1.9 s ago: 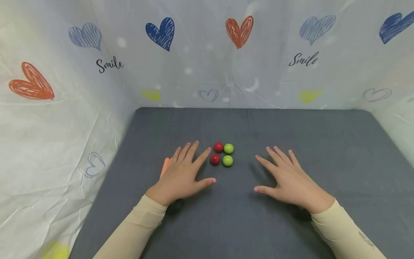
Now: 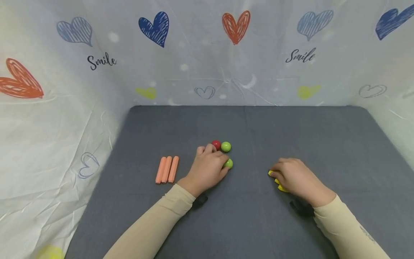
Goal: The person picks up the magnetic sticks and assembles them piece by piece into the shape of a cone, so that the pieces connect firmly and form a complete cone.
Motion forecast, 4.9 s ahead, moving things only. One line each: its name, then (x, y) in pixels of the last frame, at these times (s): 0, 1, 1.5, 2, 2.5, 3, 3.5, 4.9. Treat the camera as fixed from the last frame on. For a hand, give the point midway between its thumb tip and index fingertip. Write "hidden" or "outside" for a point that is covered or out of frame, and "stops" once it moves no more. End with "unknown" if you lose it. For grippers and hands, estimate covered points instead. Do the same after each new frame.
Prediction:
green magnetic ball: (228, 164) (230, 182) (228, 187) (228, 189) (228, 187) stops
curved yellow magnetic stick: (277, 175) (239, 187) (237, 190) (238, 191) (237, 193) (236, 196) (234, 200) (219, 204)
left hand: (227, 166) (229, 183) (227, 190) (229, 191) (229, 189) (224, 189) (224, 189) (229, 189)
right hand: (270, 176) (237, 189) (233, 192) (234, 192) (232, 197) (235, 190) (234, 176) (268, 175)

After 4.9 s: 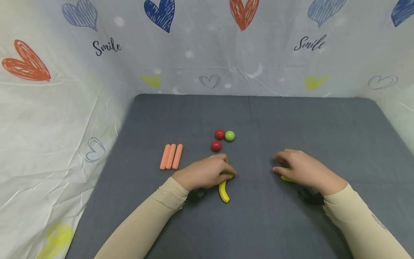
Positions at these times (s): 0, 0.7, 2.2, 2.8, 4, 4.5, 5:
green magnetic ball: (230, 135) (230, 135) (230, 135) (230, 135) (230, 135) (229, 136) (237, 143)
curved yellow magnetic stick: (223, 192) (221, 192) (221, 193) (226, 195) (229, 198) stops
curved yellow magnetic stick: hidden (284, 171) (257, 171) (249, 176) (243, 170) stops
right hand: (271, 166) (276, 172) (249, 172) (240, 178) (241, 153) (228, 135) (234, 144)

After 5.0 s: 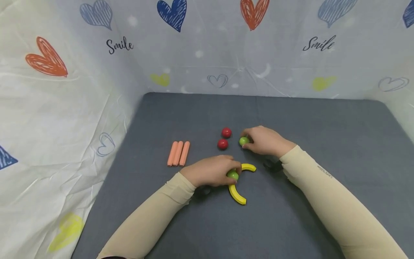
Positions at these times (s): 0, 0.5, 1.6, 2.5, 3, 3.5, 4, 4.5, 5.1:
green magnetic ball: (245, 142) (262, 158) (264, 169) (267, 168) (263, 161) stops
curved yellow magnetic stick: (310, 172) (310, 172) (310, 172) (310, 172) (308, 176) (306, 179) (297, 174) (284, 170) (272, 171)
right hand: (241, 143) (257, 162) (257, 174) (255, 173) (267, 171) (293, 182) (288, 179) (275, 169) (265, 168)

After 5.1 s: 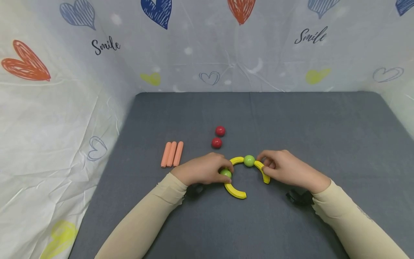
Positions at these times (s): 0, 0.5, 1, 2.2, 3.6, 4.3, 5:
red magnetic ball: (217, 143) (217, 143) (217, 143) (216, 144) (247, 170) (253, 188) (253, 189)
right hand: (259, 166) (256, 167) (248, 157) (215, 146) (244, 172) (251, 191) (261, 183)

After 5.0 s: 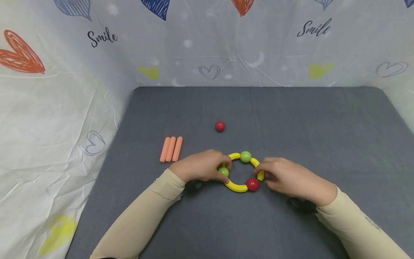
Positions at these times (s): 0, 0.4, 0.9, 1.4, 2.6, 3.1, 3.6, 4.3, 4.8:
green magnetic ball: (223, 172) (224, 172) (223, 172) (223, 173) (220, 173) (219, 178) (222, 185) (223, 187) (222, 188)
green magnetic ball: (246, 157) (246, 157) (246, 157) (246, 157) (245, 158) (239, 157) (233, 157) stops
curved yellow magnetic stick: (234, 155) (233, 155) (234, 156) (234, 156) (229, 159) (224, 162) (219, 167) (219, 170) (218, 170)
curved yellow magnetic stick: (259, 168) (260, 168) (260, 169) (257, 170) (256, 171) (254, 168) (248, 162) stops
straight peach magnetic stick: (177, 149) (177, 149) (177, 149) (177, 149) (177, 149) (177, 149) (180, 150) (209, 150) (227, 150)
left hand: (226, 179) (227, 179) (227, 179) (227, 179) (195, 140) (180, 148) (181, 152) (215, 149) (228, 152)
right hand: (260, 179) (258, 177) (256, 181) (254, 182) (248, 189) (246, 186) (248, 183) stops

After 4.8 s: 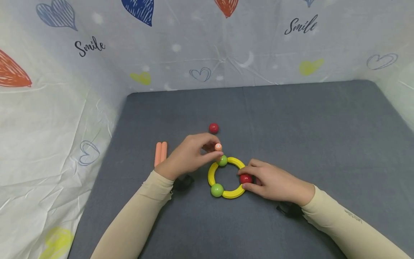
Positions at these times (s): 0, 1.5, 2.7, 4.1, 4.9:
green magnetic ball: (217, 190) (210, 189) (212, 178) (212, 162) (212, 162)
green magnetic ball: (223, 160) (223, 163) (235, 161) (241, 168) (240, 170)
red magnetic ball: (246, 179) (242, 187) (241, 193) (223, 191) (219, 192)
curved yellow magnetic stick: (234, 194) (226, 197) (223, 193) (210, 180) (207, 180)
curved yellow magnetic stick: (212, 173) (209, 172) (220, 163) (228, 158) (227, 160)
curved yellow magnetic stick: (237, 163) (240, 172) (247, 177) (239, 186) (236, 188)
straight peach magnetic stick: (219, 153) (222, 154) (237, 154) (243, 160) (242, 162)
straight peach magnetic stick: (164, 153) (164, 153) hidden (204, 147) (210, 151)
left hand: (220, 154) (223, 158) (164, 151) (205, 143) (211, 151)
right hand: (239, 183) (222, 166) (235, 167) (240, 171) (239, 176)

